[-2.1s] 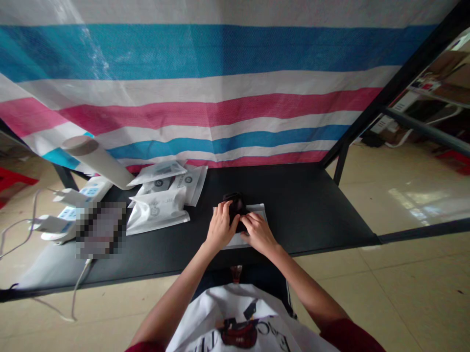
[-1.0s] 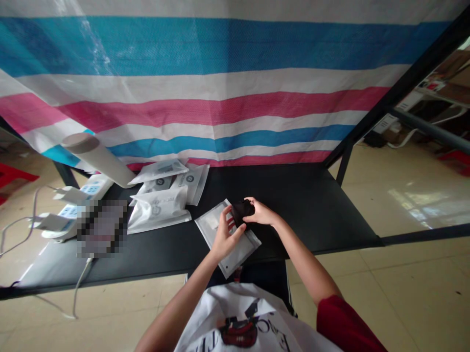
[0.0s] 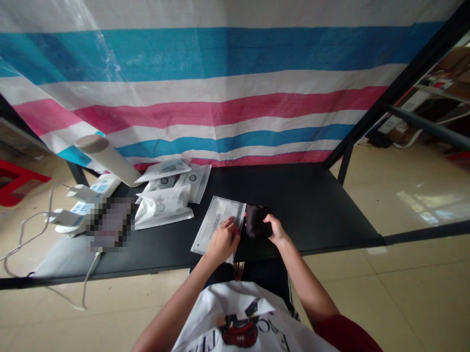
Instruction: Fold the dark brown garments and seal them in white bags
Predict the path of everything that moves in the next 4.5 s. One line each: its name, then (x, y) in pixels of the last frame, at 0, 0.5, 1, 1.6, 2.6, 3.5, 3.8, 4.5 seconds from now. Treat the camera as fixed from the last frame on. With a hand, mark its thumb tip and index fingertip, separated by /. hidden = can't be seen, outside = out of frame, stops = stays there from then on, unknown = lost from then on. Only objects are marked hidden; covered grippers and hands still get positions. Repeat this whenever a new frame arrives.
dark brown garment: (257, 221) (245, 228) (246, 220) hidden hidden hidden hidden hidden
white zip bag with logo: (220, 228) (222, 219) (225, 222) (230, 224) (228, 218) (235, 231) stops
left hand: (237, 234)/(238, 236) (233, 223)/(237, 225) (236, 225)/(236, 231) (246, 227)/(245, 233) (245, 238)/(243, 240) (250, 255)/(255, 259) (249, 257)/(251, 260) (225, 236)/(223, 228)
right hand: (257, 217)/(253, 213) (248, 233)/(237, 221) (240, 217)/(239, 213) (235, 214)/(234, 212) (244, 238)/(251, 236) (250, 214)/(262, 214) (253, 199)/(260, 201) (246, 239)/(245, 232)

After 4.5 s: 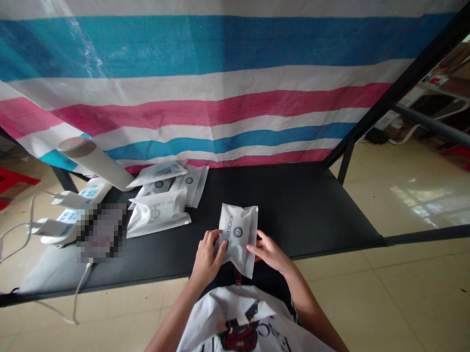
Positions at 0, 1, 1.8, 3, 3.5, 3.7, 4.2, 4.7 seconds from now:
white zip bag with logo: (237, 238) (197, 249) (143, 253) stops
white zip bag with logo: (192, 185) (192, 185) (192, 185) (244, 237) (241, 236) (235, 227) (238, 221) (236, 223)
left hand: (224, 242)/(223, 234) (192, 246)/(186, 233) (172, 249)/(174, 233) (255, 202)/(253, 206) (245, 201)/(245, 202) (240, 194)/(240, 195) (239, 211)/(232, 196) (234, 216)/(228, 200)
right hand: (246, 246)/(245, 237) (202, 263)/(201, 258) (212, 211)/(211, 214) (255, 203)/(256, 210) (248, 204)/(251, 215) (249, 227)/(255, 240) (259, 221)/(252, 221) (237, 219)/(239, 217)

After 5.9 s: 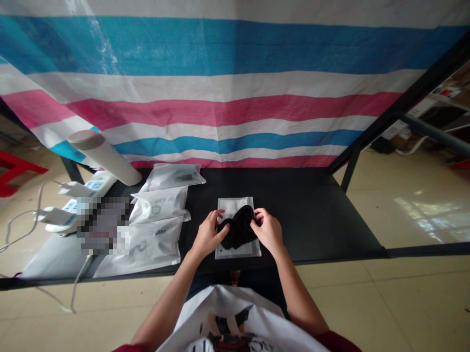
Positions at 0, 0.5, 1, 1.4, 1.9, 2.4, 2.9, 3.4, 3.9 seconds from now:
dark brown garment: (237, 228) (242, 215) (243, 212) (246, 220) (239, 216) (237, 212) (237, 216) stops
left hand: (227, 225)/(226, 214) (215, 217)/(217, 214) (215, 217)/(219, 204) (230, 222)/(225, 214) (190, 222)/(185, 220) (224, 230)/(224, 221) (217, 232)/(221, 221) (217, 232)/(221, 223) (206, 247)/(196, 232)
right hand: (253, 221)/(253, 213) (270, 216)/(269, 219) (267, 211)/(267, 211) (285, 206)/(275, 210) (267, 212)/(268, 207) (252, 222)/(256, 208) (272, 224)/(268, 220) (277, 222)/(274, 220) (277, 222)/(274, 221)

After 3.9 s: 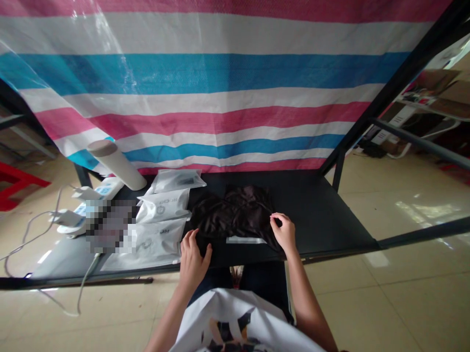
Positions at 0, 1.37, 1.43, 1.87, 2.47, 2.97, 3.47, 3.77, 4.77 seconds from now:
dark brown garment: (235, 215) (247, 209) (247, 208) (245, 208) (247, 210) (251, 210) (252, 213) (250, 223) (245, 227)
left hand: (208, 243)/(198, 229) (224, 225)/(228, 220) (224, 219)/(226, 216) (224, 204)/(218, 202) (222, 210)/(223, 207) (227, 211)/(227, 196) (231, 226)/(231, 219) (233, 246)/(232, 245) (239, 266)/(249, 248)
right hand: (273, 219)/(270, 218) (277, 229)/(274, 226) (276, 222)/(274, 220) (268, 203)/(271, 201) (266, 207)/(264, 203) (271, 206)/(270, 206) (272, 211)/(270, 207) (279, 216)/(275, 215) (250, 203)/(243, 202)

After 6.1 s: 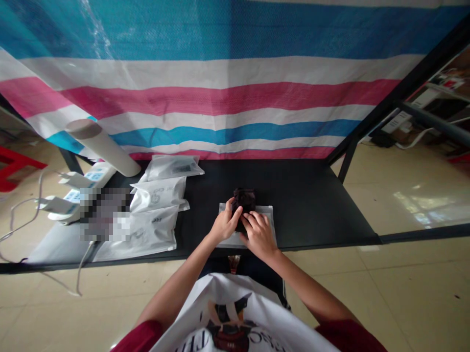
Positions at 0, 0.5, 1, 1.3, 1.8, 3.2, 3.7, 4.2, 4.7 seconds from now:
white zip bag with logo: (247, 226) (247, 228) (242, 226) (228, 223) (225, 218) (231, 209) (230, 213) (231, 211) (226, 220)
dark brown garment: (244, 205) (243, 200) (246, 198) (250, 207) (263, 207) hidden hidden hidden hidden
left hand: (241, 207)/(236, 199) (240, 217)/(233, 202) (227, 225)/(221, 203) (228, 217)/(228, 203) (241, 232)/(239, 224) (244, 225)/(245, 228) (249, 224)/(246, 227) (247, 235)/(248, 234) (250, 239)/(252, 243)
right hand: (242, 232)/(237, 219) (246, 198)/(243, 195) (246, 193)/(242, 187) (252, 213)/(248, 201) (266, 204)/(255, 205) (240, 209)/(240, 213) (239, 217)/(240, 223) (249, 234)/(254, 230) (250, 232)/(261, 227)

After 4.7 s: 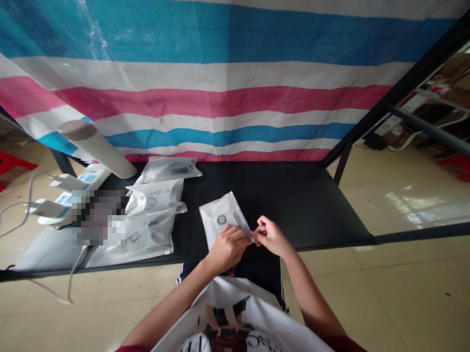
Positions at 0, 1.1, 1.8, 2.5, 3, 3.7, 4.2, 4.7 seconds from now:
white zip bag with logo: (225, 222) (249, 207) (316, 169) stops
frosted white bag with barcode label: (170, 170) (170, 170) (170, 170) (173, 168) (239, 213) (230, 245) (222, 219) (225, 217)
left hand: (248, 241)/(251, 245) (235, 236)/(236, 240) (212, 228)/(212, 232) (207, 231)/(209, 235) (201, 220)/(205, 222) (233, 206)/(233, 212) (230, 186)/(231, 188) (232, 210)/(223, 192)
right hand: (248, 234)/(260, 229) (238, 227)/(241, 211) (284, 183)/(288, 173) (201, 170)/(202, 173) (250, 190)/(251, 193) (232, 205)/(232, 211) (240, 234)/(240, 241) (240, 216)/(237, 213)

